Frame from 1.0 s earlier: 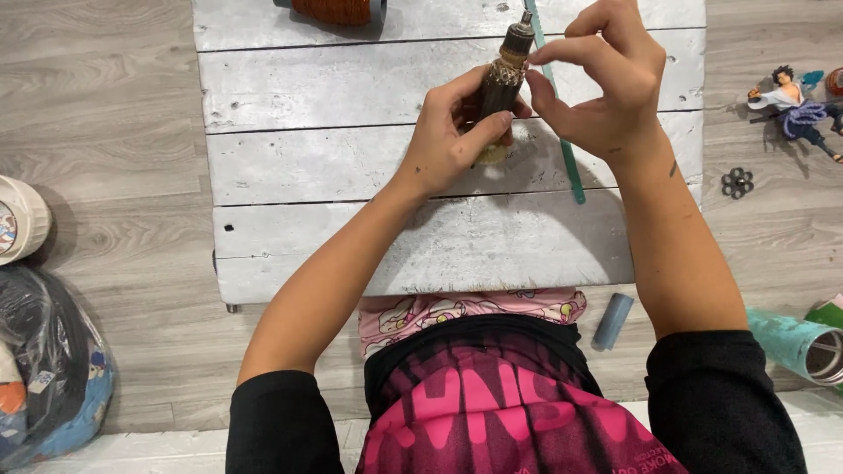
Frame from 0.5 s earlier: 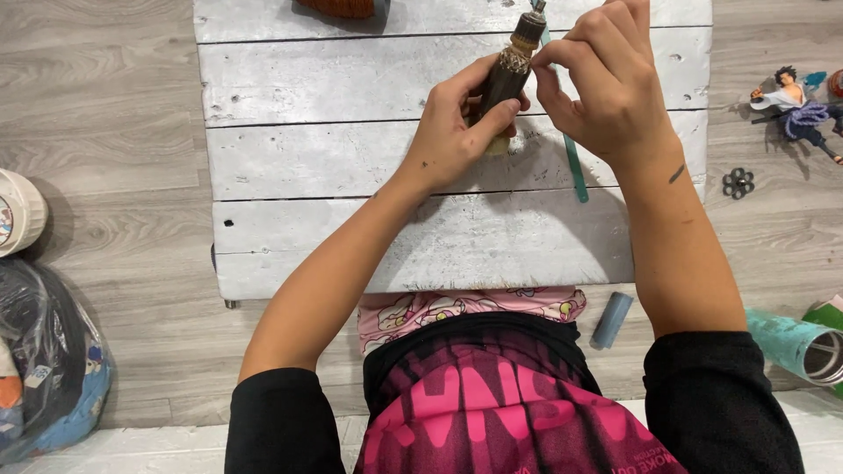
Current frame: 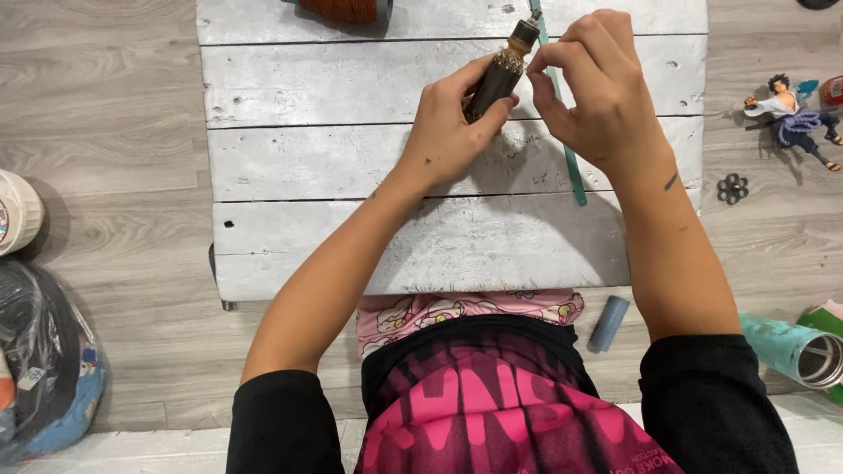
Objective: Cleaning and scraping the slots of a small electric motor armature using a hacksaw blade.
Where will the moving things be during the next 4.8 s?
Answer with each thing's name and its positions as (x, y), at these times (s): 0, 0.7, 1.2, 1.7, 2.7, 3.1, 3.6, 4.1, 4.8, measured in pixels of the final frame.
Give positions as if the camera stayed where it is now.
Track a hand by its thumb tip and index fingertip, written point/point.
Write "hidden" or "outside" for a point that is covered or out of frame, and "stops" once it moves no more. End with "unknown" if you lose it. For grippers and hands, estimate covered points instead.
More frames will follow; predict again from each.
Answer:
small electric motor armature: (498, 82) (502, 113) (505, 126) (499, 131) (497, 110) (498, 112) (482, 94) (475, 100) (480, 110)
teal hacksaw blade: (557, 92) (557, 92) (557, 92) (557, 92) (557, 92) (557, 92) (557, 92) (549, 63) (571, 63)
left hand: (504, 107)/(513, 63) (499, 127)/(530, 107) (499, 136)/(524, 137) (489, 133)/(517, 139) (494, 108)/(526, 114) (497, 110)/(513, 119) (499, 126)/(499, 100) (488, 118)/(491, 83) (481, 120)/(505, 85)
right hand: (538, 70)/(537, 66) (537, 97)/(531, 75) (532, 106)/(532, 99) (536, 100)/(533, 87) (538, 95)/(536, 88) (540, 94)/(531, 85) (595, 92)/(608, 53) (582, 177)/(585, 130) (567, 167)/(574, 164)

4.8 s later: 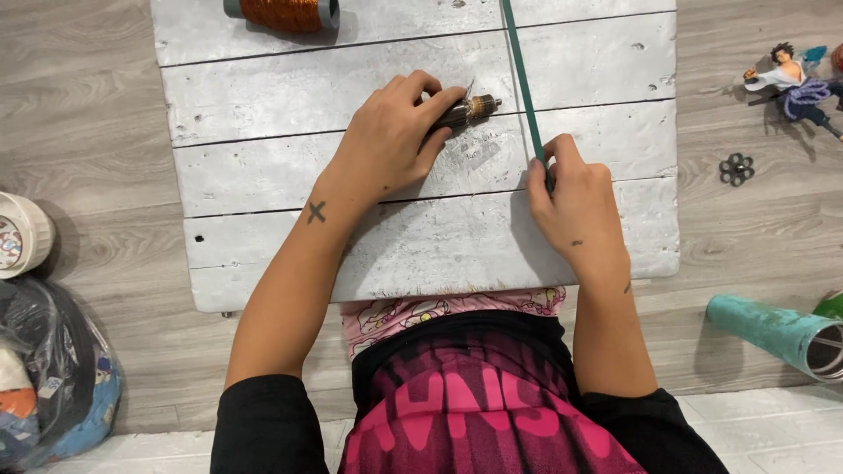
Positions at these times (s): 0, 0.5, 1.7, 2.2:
teal hacksaw blade: (519, 63) (530, 68) (462, 64) (465, 116)
right hand: (538, 167)/(545, 164) (528, 167)/(539, 161) (464, 155)/(476, 167) (475, 215)/(489, 221)

